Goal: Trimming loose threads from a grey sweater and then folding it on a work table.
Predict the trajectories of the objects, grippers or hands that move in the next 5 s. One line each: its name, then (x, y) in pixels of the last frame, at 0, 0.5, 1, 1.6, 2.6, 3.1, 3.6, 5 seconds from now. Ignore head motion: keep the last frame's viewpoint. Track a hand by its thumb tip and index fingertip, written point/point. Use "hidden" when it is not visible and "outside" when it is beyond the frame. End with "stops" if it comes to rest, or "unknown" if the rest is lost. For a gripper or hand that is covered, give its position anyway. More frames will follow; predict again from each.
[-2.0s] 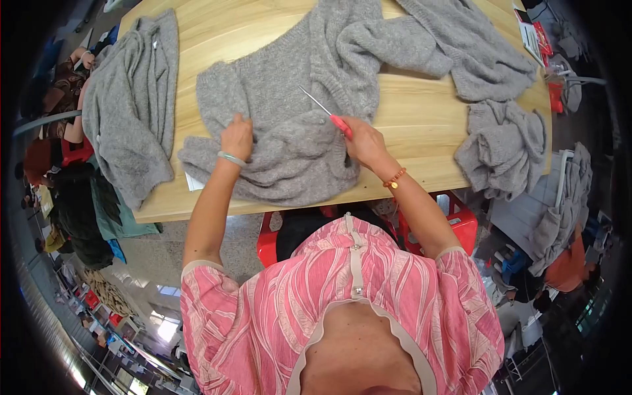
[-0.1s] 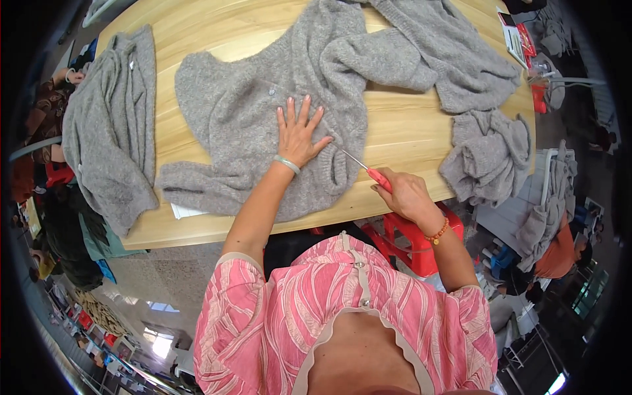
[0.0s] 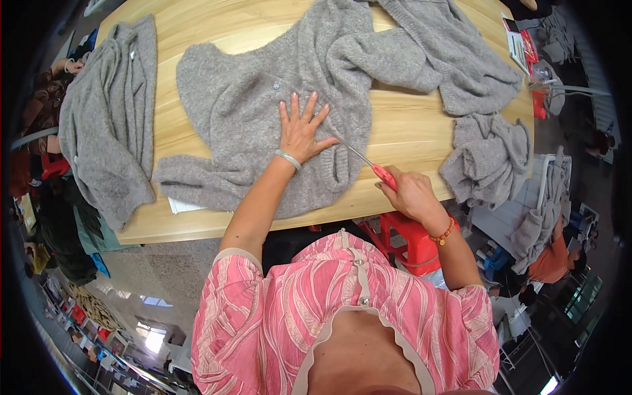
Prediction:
red-handled air blow gun: (381, 174) (379, 176) (403, 171) (394, 191) (432, 163) (430, 158) (403, 208) (483, 261)
grey knit sweater: (289, 112) (293, 113) (297, 114) (304, 118) (342, 100) (331, 99) (302, 140) (443, 178)
right hand: (381, 182)/(386, 172) (380, 188)/(389, 180) (401, 181)/(404, 167) (400, 202)/(402, 187) (434, 176)/(436, 165) (434, 170)/(437, 159) (407, 217)/(412, 205) (483, 272)/(484, 265)

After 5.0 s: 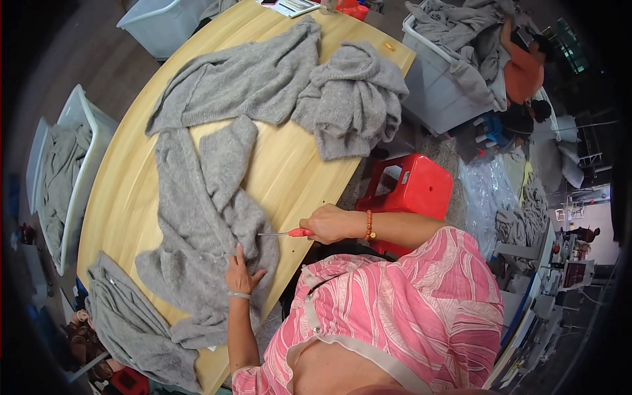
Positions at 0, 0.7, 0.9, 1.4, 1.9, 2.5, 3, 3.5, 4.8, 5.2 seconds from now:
red-handled air blow gun: (297, 233) hidden hidden hidden (353, 167) (205, 257) (226, 116) (221, 90) (216, 104) (138, 239)
grey knit sweater: (207, 232) (303, 263) (365, 180) (418, 28) (339, 72) stops
grey knit sweater: (237, 84) (237, 84) (237, 84) (237, 84) (237, 84) (237, 84) (237, 84) (209, 76) (198, 217) (187, 256)
left hand: (256, 265)/(240, 251) (220, 243)/(200, 206) (247, 122)/(212, 89) (386, 75)/(377, 55) (119, 228)/(143, 187) (81, 330)/(78, 298) (78, 240)/(82, 207) (122, 168)/(134, 153) (192, 268)/(171, 266) (186, 317)/(173, 316)
right hand: (311, 237)/(313, 229) (320, 248)/(303, 236) (412, 132)/(393, 111) (425, 84)/(424, 72) (357, 181)/(353, 162) (208, 269)/(204, 248) (222, 126)/(228, 116) (228, 92)/(229, 90) (210, 110)/(207, 113) (137, 250)/(139, 236)

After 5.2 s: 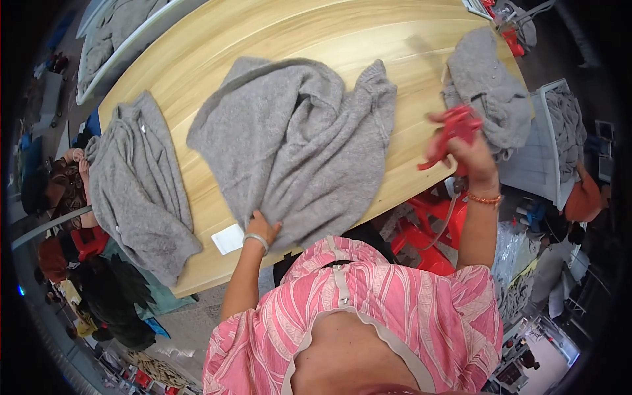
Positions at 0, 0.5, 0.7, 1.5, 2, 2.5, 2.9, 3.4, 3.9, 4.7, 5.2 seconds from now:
red-handled air blow gun: (456, 126) (280, 249) (302, 187) (344, 246) (438, 250) (411, 225) (358, 210) (371, 200) (465, 250) (437, 45) (360, 20)
grey knit sweater: (294, 148) (212, 206) (231, 192) (312, 145) (396, 150) (356, 162) (334, 136) (338, 110) (404, 167) (365, 97) (314, 71)
left hand: (279, 225)/(253, 213) (175, 193)/(159, 178) (192, 207)/(171, 197) (260, 226)/(263, 210) (379, 274)/(377, 268) (340, 210)/(337, 199) (302, 178)/(303, 154) (312, 171)/(312, 141) (367, 253)/(358, 237) (266, 157)/(263, 159) (243, 26)/(230, 24)
right hand: (449, 139)/(431, 116) (278, 261)/(277, 240) (303, 202)/(301, 183) (354, 249)/(355, 242) (439, 259)/(444, 247) (410, 231)/(412, 220) (360, 217)/(365, 209) (373, 206)/(379, 197) (470, 256)/(471, 246) (442, 56)/(443, 54) (363, 26)/(366, 19)

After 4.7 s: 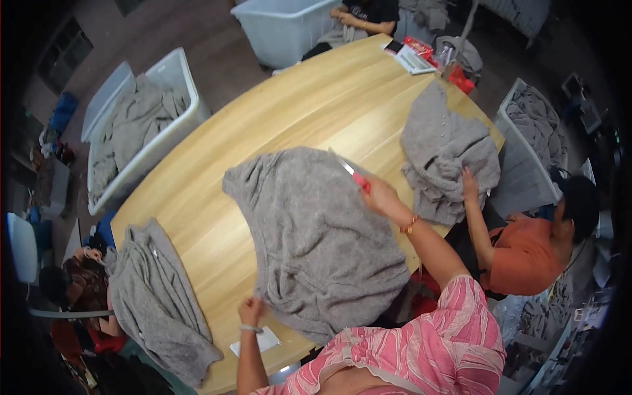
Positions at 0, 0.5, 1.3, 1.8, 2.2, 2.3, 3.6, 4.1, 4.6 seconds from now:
red-handled air blow gun: (359, 180) (310, 155) (381, 262) (307, 304) (311, 376) (290, 374) (263, 335) (328, 362) (296, 348)
grey knit sweater: (316, 242) (288, 215) (309, 249) (340, 323) outside outside (244, 330) (304, 333) (297, 329)
left hand: (261, 294)/(259, 295) (222, 176)/(212, 174) (222, 227)/(220, 222) (266, 320)/(274, 309) (210, 390)/(202, 388) (194, 381)/(187, 379) (193, 319)/(187, 316) (253, 337)/(248, 332) (244, 330)/(242, 325)
right hand: (365, 189)/(367, 184) (313, 160)/(314, 152) (383, 261)/(378, 252) (325, 321)/(301, 291) (314, 389)/(307, 376) (294, 385)/(289, 374) (267, 337)/(258, 331) (328, 367)/(322, 356) (299, 355)/(297, 346)

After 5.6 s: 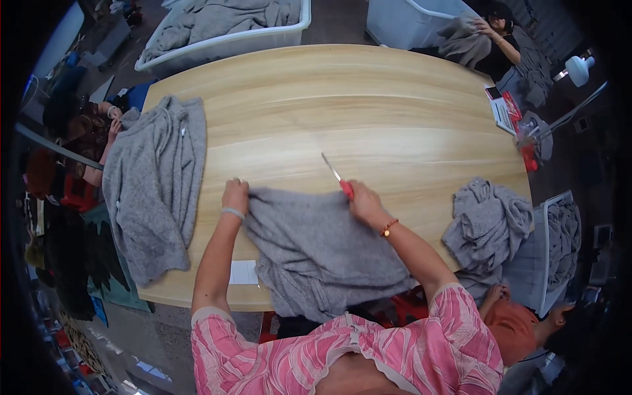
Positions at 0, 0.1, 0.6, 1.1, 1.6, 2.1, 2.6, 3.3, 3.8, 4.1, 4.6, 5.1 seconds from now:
red-handled air blow gun: (346, 188) (350, 158) (362, 243) (309, 233) (336, 236) (429, 270) (462, 318) (471, 314) (483, 332) (498, 341) (503, 338) (483, 296)
grey knit sweater: (321, 247) (317, 230) (316, 221) (313, 227) (322, 213) (388, 231) (421, 292) (440, 304) (500, 350) (563, 313) (478, 216) (478, 216)
grey knit sweater: (464, 41) (464, 41) (464, 41) (464, 41) (464, 41) (464, 41) (464, 41) (464, 41) (464, 41) (464, 41) (464, 41) (462, 179)
left hand: (243, 196)/(245, 189) (228, 169)/(227, 162) (273, 219)/(272, 207) (307, 235)/(305, 215) (284, 201)/(277, 182) (344, 240)/(342, 223) (377, 261)/(375, 247) (437, 268)/(433, 235) (528, 320)/(530, 304) unknown
right hand: (355, 198)/(350, 186) (358, 169)/(353, 155) (366, 248)/(360, 234) (313, 241)/(312, 231) (342, 243)/(341, 234) (430, 279)/(430, 274) (464, 325)/(464, 314) (470, 320)/(472, 310) (483, 337)/(483, 330) (496, 347)/(498, 338) (502, 340)/(503, 334) (482, 299)/(484, 292)

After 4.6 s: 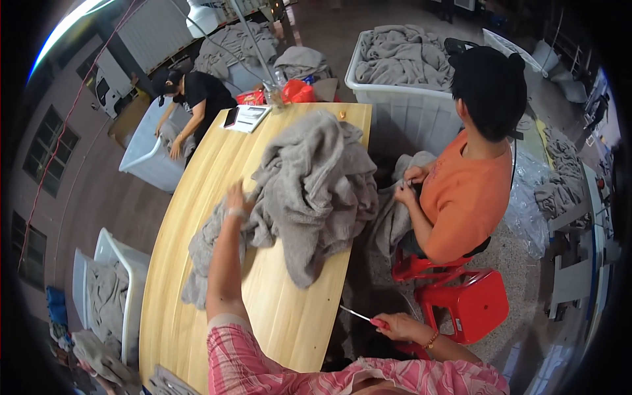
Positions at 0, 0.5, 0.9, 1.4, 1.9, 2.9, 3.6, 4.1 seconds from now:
red-handled air blow gun: (378, 323) (294, 328) (243, 324) (251, 338) (243, 335) (185, 332) (205, 345) (213, 359)
grey knit sweater: (212, 247) (203, 285) (222, 353) (211, 356) (208, 341) (209, 347) (191, 346) (195, 352)
left hand: (250, 201)/(237, 178) (213, 315)/(206, 306) (208, 373)/(204, 370) (163, 327)/(159, 321) (241, 371)/(234, 365) (228, 387)/(223, 383) (214, 345)/(205, 338) (217, 349)/(209, 342)
right hand: (375, 329)/(373, 318) (295, 332)/(293, 324) (246, 329)/(241, 319) (253, 341)/(248, 333) (249, 337)/(239, 329) (189, 335)/(183, 328) (207, 349)/(209, 343) (215, 364)/(220, 359)

